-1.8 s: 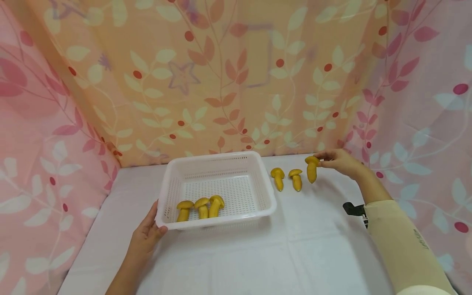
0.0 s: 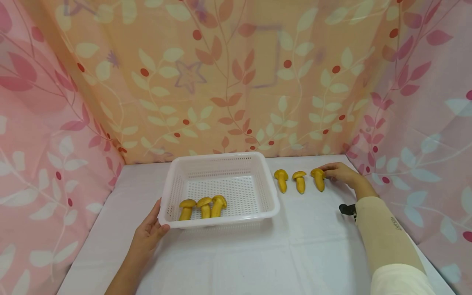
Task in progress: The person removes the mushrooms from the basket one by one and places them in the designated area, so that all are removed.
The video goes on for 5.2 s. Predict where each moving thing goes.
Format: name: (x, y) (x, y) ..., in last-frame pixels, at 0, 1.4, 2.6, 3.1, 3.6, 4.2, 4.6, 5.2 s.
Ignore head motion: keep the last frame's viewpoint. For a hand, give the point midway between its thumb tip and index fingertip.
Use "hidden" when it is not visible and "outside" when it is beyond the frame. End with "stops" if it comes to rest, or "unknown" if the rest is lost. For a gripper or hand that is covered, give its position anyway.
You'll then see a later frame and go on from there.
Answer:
right hand: (321, 172) (307, 162) (255, 174) (229, 179) (217, 179) (217, 190) (220, 194) (220, 199)

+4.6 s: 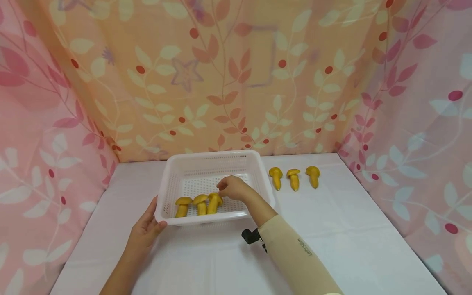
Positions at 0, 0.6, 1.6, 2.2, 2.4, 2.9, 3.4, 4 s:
yellow toy mushroom: (214, 202) (214, 203) (215, 200) (214, 195) (214, 192) (217, 188) (229, 184) (258, 183)
right hand: (216, 192) (216, 197) (216, 194) (216, 186) (216, 184) (220, 179) (233, 174) (264, 175)

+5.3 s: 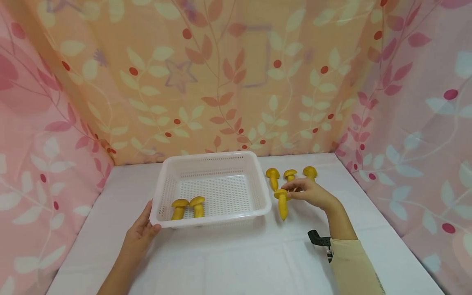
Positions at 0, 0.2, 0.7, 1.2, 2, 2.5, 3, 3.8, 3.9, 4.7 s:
right hand: (285, 194) (283, 195) (280, 196) (279, 196) (279, 196) (280, 195) (283, 187) (258, 174) (251, 174) (210, 181)

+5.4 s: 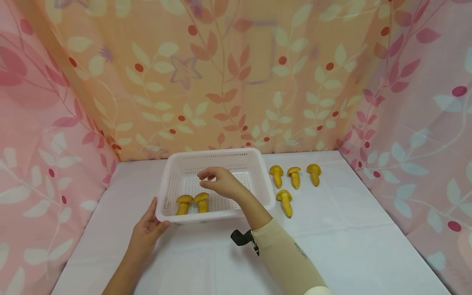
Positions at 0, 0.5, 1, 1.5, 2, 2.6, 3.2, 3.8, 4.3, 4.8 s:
yellow toy mushroom: (202, 202) (202, 202) (202, 202) (202, 202) (202, 202) (202, 200) (200, 194) (205, 188) (215, 185) (226, 182)
right hand: (197, 181) (199, 189) (201, 193) (201, 197) (201, 197) (201, 193) (199, 185) (205, 179) (216, 177) (228, 174)

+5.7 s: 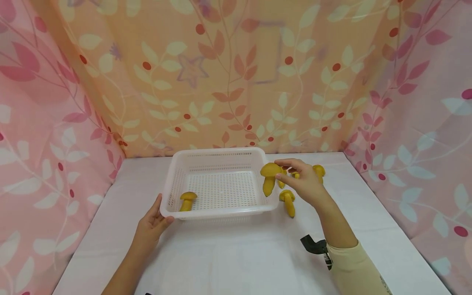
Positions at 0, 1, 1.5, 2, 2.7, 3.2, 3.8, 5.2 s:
yellow toy mushroom: (270, 178) (308, 184) (308, 189) (308, 195) (306, 201) stops
right hand: (275, 170) (312, 176) (312, 180) (312, 186) (309, 192) (308, 192) (309, 192) (292, 164)

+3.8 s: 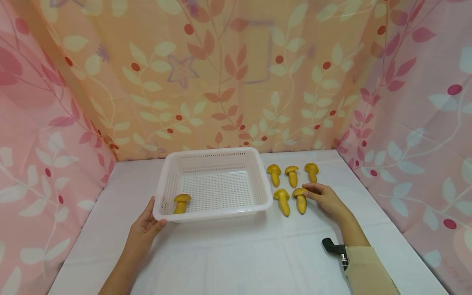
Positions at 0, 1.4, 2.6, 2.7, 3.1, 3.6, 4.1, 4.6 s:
right hand: (303, 190) (286, 163) (217, 165) (212, 166) (191, 172) (175, 180) (176, 186) (180, 192)

